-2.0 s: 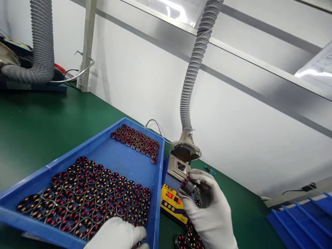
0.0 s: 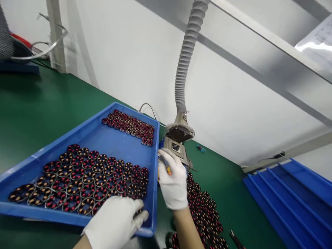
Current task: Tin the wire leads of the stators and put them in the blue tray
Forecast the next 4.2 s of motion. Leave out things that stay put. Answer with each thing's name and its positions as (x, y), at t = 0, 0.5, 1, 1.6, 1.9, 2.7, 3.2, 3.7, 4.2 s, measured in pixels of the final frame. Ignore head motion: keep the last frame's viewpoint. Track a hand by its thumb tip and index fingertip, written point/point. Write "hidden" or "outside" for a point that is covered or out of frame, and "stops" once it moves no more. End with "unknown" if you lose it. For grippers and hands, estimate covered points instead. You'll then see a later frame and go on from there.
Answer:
round stator with red and copper windings: hidden (177, 207) (241, 205) (223, 201) (229, 200) (200, 182) (212, 181) (202, 185) (195, 179)
left hand: (144, 209)/(141, 214) (143, 208)/(142, 210) (229, 202)/(245, 191) (228, 201)/(226, 195) (235, 204)/(223, 189) (195, 165)/(198, 168) (193, 172)/(201, 166) (196, 172)/(202, 176) (190, 168)/(204, 169)
right hand: (160, 158)/(156, 150) (172, 206)/(174, 210) (276, 219)/(243, 184) (246, 201)/(226, 189) (249, 190)/(251, 190) (208, 185)/(196, 169) (227, 185)/(214, 179) (214, 185)/(201, 175) (205, 183)/(194, 167)

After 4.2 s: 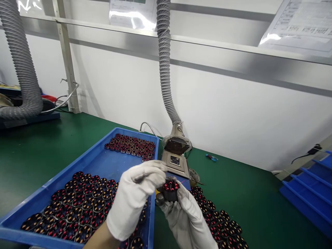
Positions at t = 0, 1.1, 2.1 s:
round stator with red and copper windings: (170, 189) (178, 197) (171, 196)
left hand: (161, 178)/(167, 176) (164, 197)/(176, 200) (170, 176)/(170, 178)
right hand: (177, 192)/(171, 177) (190, 201)/(178, 181) (168, 198)/(179, 193)

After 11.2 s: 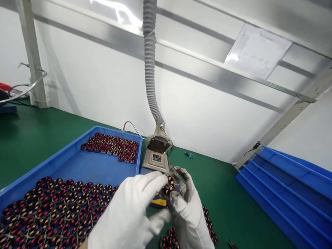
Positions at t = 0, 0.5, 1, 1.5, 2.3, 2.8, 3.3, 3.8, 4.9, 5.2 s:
round stator with copper windings: (169, 185) (165, 193) (160, 189) (158, 181) (153, 180) (151, 185) (149, 181) (155, 179) (151, 181) (154, 183)
left hand: (157, 202)/(165, 178) (168, 192)/(169, 189) (163, 188)/(164, 183) (158, 181)/(162, 170) (142, 176)/(151, 176) (156, 179)/(156, 181) (146, 173)/(148, 175) (138, 170)/(144, 169) (136, 175)/(141, 168) (140, 185)/(150, 186)
right hand: (169, 191)/(174, 174) (174, 182)/(171, 190) (168, 181)/(169, 186) (161, 178)/(155, 168) (157, 179)/(153, 169) (157, 184)/(151, 174) (153, 178)/(150, 170) (163, 177)/(153, 171) (160, 178)/(150, 172) (161, 183)/(153, 173)

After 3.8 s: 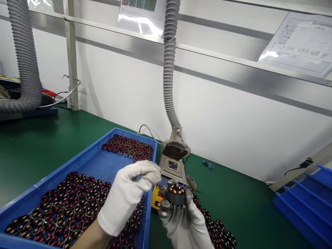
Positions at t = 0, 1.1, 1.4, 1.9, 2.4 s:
round stator with copper windings: (176, 194) (172, 196) (174, 197) (170, 199) (173, 198)
left hand: (157, 180)/(164, 180) (156, 187)/(163, 180) (160, 199)/(171, 202) (167, 179)/(172, 180) (158, 186)/(159, 174)
right hand: (186, 193)/(173, 183) (182, 194)/(170, 185) (182, 198)/(171, 184) (169, 199)/(178, 197) (167, 198)/(181, 194)

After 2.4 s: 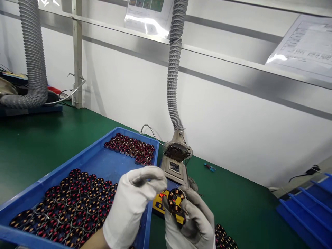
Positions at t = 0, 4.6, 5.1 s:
round stator with copper windings: (176, 201) (178, 166) (197, 160)
right hand: (169, 200)/(185, 197) (184, 170)/(176, 167) (191, 164)/(190, 160)

